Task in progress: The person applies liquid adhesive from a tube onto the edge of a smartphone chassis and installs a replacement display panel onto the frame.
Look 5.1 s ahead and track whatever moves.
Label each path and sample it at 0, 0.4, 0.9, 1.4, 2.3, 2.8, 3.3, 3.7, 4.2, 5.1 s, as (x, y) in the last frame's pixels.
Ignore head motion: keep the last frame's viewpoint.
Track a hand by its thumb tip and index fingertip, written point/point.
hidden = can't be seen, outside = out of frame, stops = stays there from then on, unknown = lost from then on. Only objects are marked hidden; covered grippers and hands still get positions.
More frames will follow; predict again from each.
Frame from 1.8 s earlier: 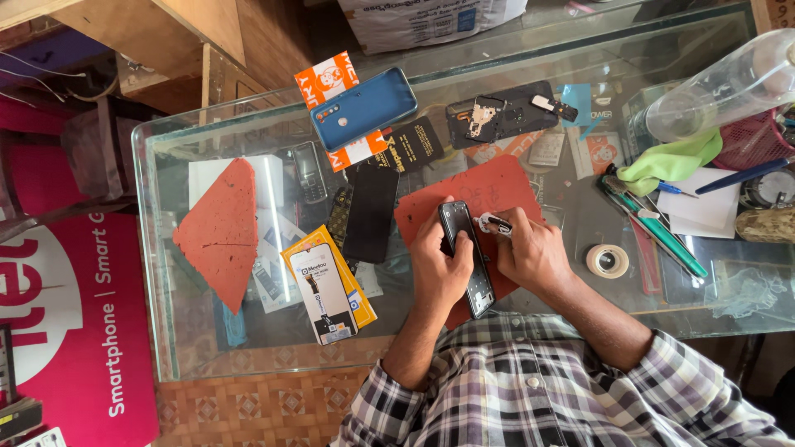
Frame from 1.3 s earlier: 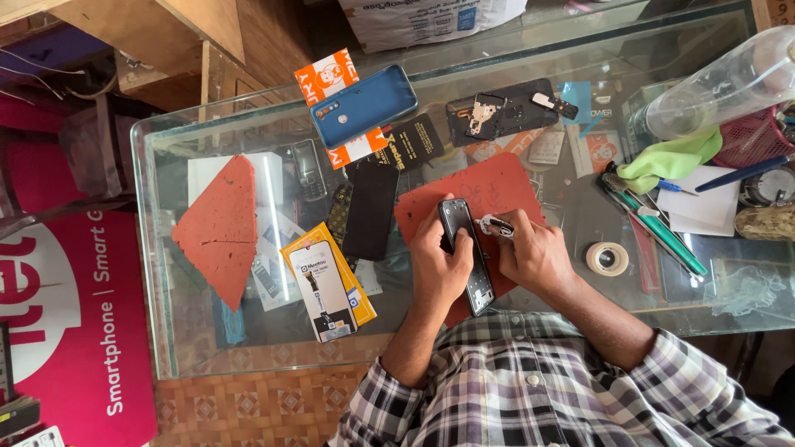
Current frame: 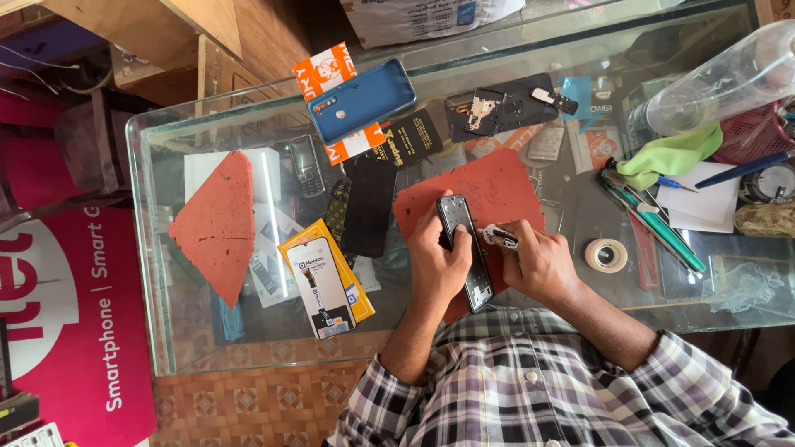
black smartphone chassis: (466, 251) (466, 251) (467, 251) (467, 251) (465, 251) (464, 250) (454, 241) (450, 228) stops
adhesive tube with white nozzle: (503, 237) (504, 242) (506, 247) (507, 254) (512, 266) (513, 270) (550, 235) (506, 238) (501, 249) (499, 253)
left hand: (459, 227)/(454, 198) (460, 227)/(454, 196) (459, 226)/(453, 195) (460, 226)/(454, 196) (459, 225)/(454, 197) (458, 225)/(451, 196) (446, 214)/(441, 187) (437, 205)/(427, 168) stops
right hand: (508, 245)/(503, 226) (511, 250)/(503, 230) (516, 257)/(505, 236) (522, 265)/(508, 243) (530, 275)/(514, 257) (531, 280)/(514, 260) (538, 242)/(539, 221) (497, 243)/(506, 231) (494, 252)/(498, 240) (500, 256)/(498, 245)

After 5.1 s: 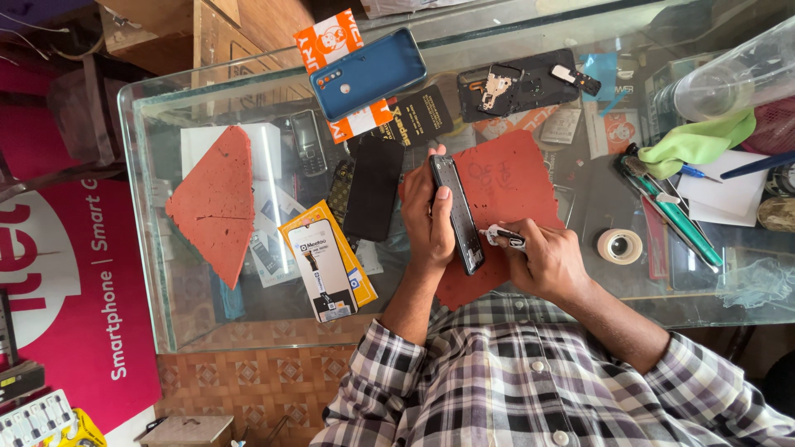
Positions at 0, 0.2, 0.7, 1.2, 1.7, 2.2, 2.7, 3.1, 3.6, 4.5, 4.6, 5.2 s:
black smartphone chassis: (457, 214) (457, 213) (458, 214) (458, 214) (458, 213) (457, 214) (457, 214) (457, 214) (452, 209) (431, 229) (436, 230) (444, 234)
adhesive tube with white nozzle: (508, 237) (508, 238) (509, 242) (511, 248) (513, 252) (512, 256) (514, 260) (514, 263) (529, 248) (535, 223) (533, 220) (501, 205)
left hand: (445, 189)/(437, 151) (444, 189)/(438, 151) (444, 189)/(438, 152) (444, 190)/(437, 151) (443, 189)/(437, 152) (444, 189)/(438, 152) (443, 189)/(437, 151) (443, 188)/(437, 151) (440, 184)/(426, 160) (449, 238)/(398, 213) (455, 241)/(391, 207) (476, 252)/(419, 205)
right hand: (510, 241)/(508, 229) (513, 244)/(509, 229) (518, 248)/(509, 234) (522, 254)/(510, 235) (525, 260)/(510, 240) (524, 262)/(510, 243) (526, 265)/(512, 250) (530, 271)/(515, 256) (527, 257)/(518, 243) (524, 228)/(525, 221) (521, 223)/(523, 216) (496, 210)/(502, 197)

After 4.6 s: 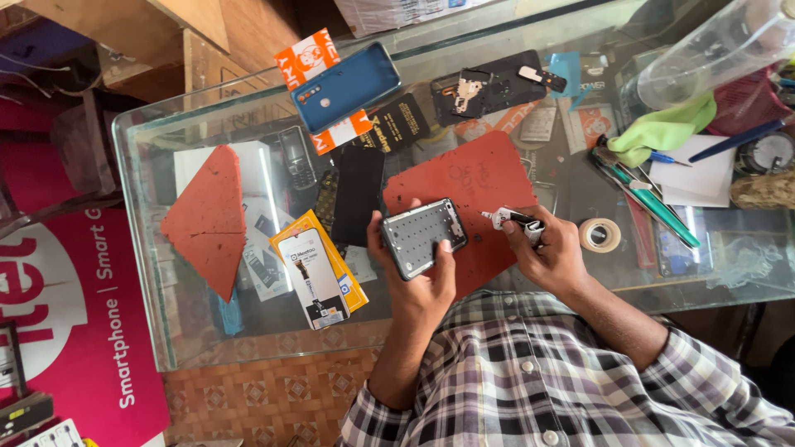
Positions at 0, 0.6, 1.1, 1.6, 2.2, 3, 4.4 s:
black smartphone chassis: (424, 237) (430, 240) (431, 242) (430, 241) (431, 241) (430, 240) (443, 253)
adhesive tube with white nozzle: (519, 221) (487, 209) (486, 211) (486, 214) (488, 221) (491, 227) (503, 243)
left hand: (444, 246)/(378, 218) (464, 255)/(403, 214) (465, 255)/(398, 215) (464, 253)/(397, 213) (463, 254)/(395, 214) (461, 252)/(394, 211) (471, 265)/(415, 232)
right hand: (508, 225)/(510, 218) (482, 214)/(487, 201) (482, 216)/(487, 203) (488, 219)/(486, 205) (491, 227)/(488, 209) (504, 237)/(492, 214) (512, 255)/(499, 230)

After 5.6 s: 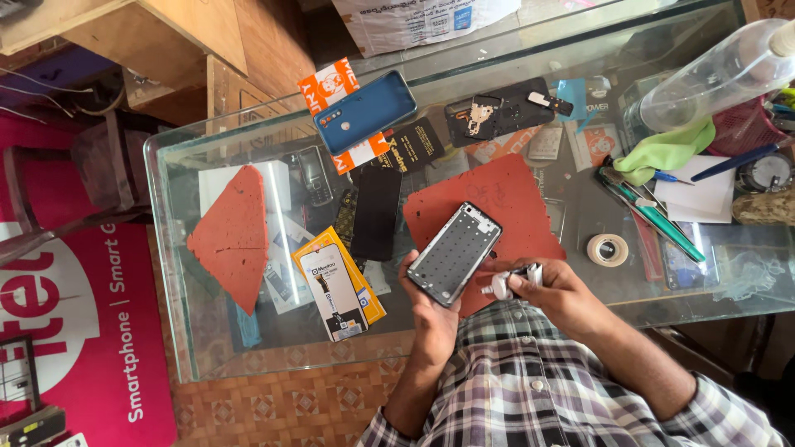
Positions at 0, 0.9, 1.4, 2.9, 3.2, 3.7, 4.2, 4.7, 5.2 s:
black smartphone chassis: (455, 253) (478, 234) (474, 230) (485, 236) stops
adhesive tube with white nozzle: (518, 279) (535, 233) (538, 217) (514, 195) (512, 195) (511, 197) (510, 193) (510, 201) (510, 203)
left hand: (413, 310)/(415, 254) (446, 241)/(451, 222) (462, 228)/(451, 197) (473, 234)/(468, 199) stops
right hand: (514, 278)/(490, 273) (532, 229)/(512, 220) (540, 211)/(521, 209) (505, 197)/(517, 191) (504, 198)/(515, 193) (504, 199)/(514, 194) (508, 201)/(517, 194) (507, 206)/(515, 198) (510, 210)/(516, 199)

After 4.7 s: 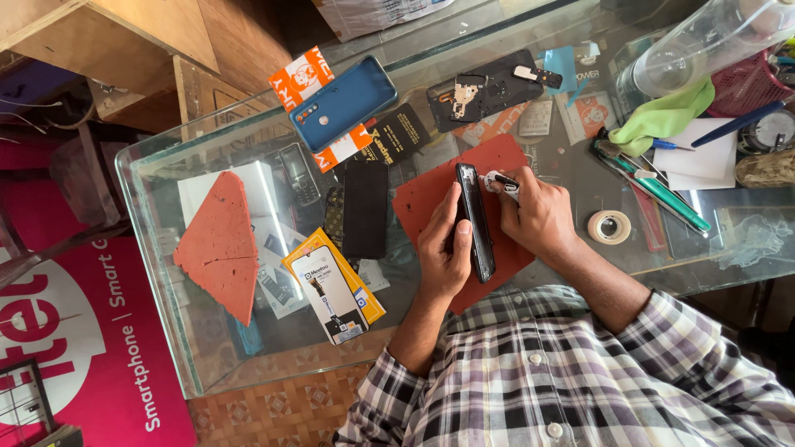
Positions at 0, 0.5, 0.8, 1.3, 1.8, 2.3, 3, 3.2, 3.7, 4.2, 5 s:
adhesive tube with white nozzle: (503, 184) (503, 186) (503, 187) (504, 191) (507, 195) (508, 200) (510, 206) (509, 209) (511, 215) (512, 221) (515, 231)
right hand: (500, 189)/(508, 180) (504, 193)/(509, 182) (503, 193)/(509, 182) (507, 199)/(510, 185) (509, 202)/(511, 189) (510, 207)/(510, 192) (514, 214)/(511, 197) (514, 216)/(512, 200) (513, 220)/(513, 208) (515, 226)/(512, 212) (523, 237)/(516, 222)

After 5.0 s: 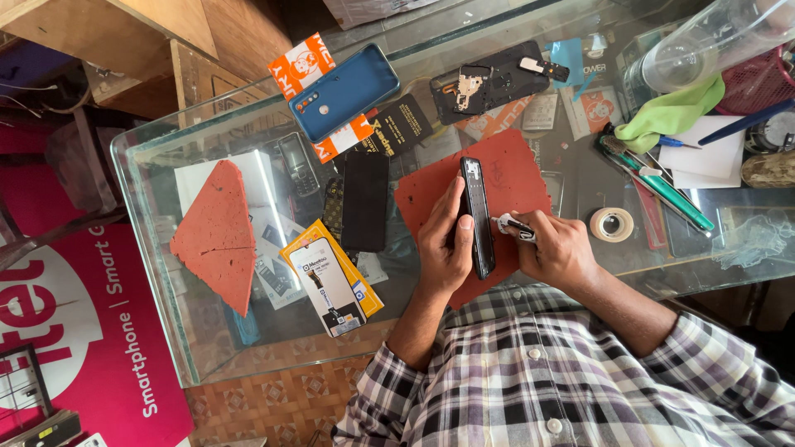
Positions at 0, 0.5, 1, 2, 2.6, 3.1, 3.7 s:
adhesive tube with white nozzle: (518, 228) (518, 233) (519, 240) (521, 252) (522, 258) (521, 263) (522, 267)
right hand: (526, 235)/(520, 219) (530, 243)/(518, 222) (532, 248)/(521, 227) (536, 259)/(521, 239) (537, 262)/(520, 249) (538, 272)/(519, 253) (540, 275)/(519, 255)

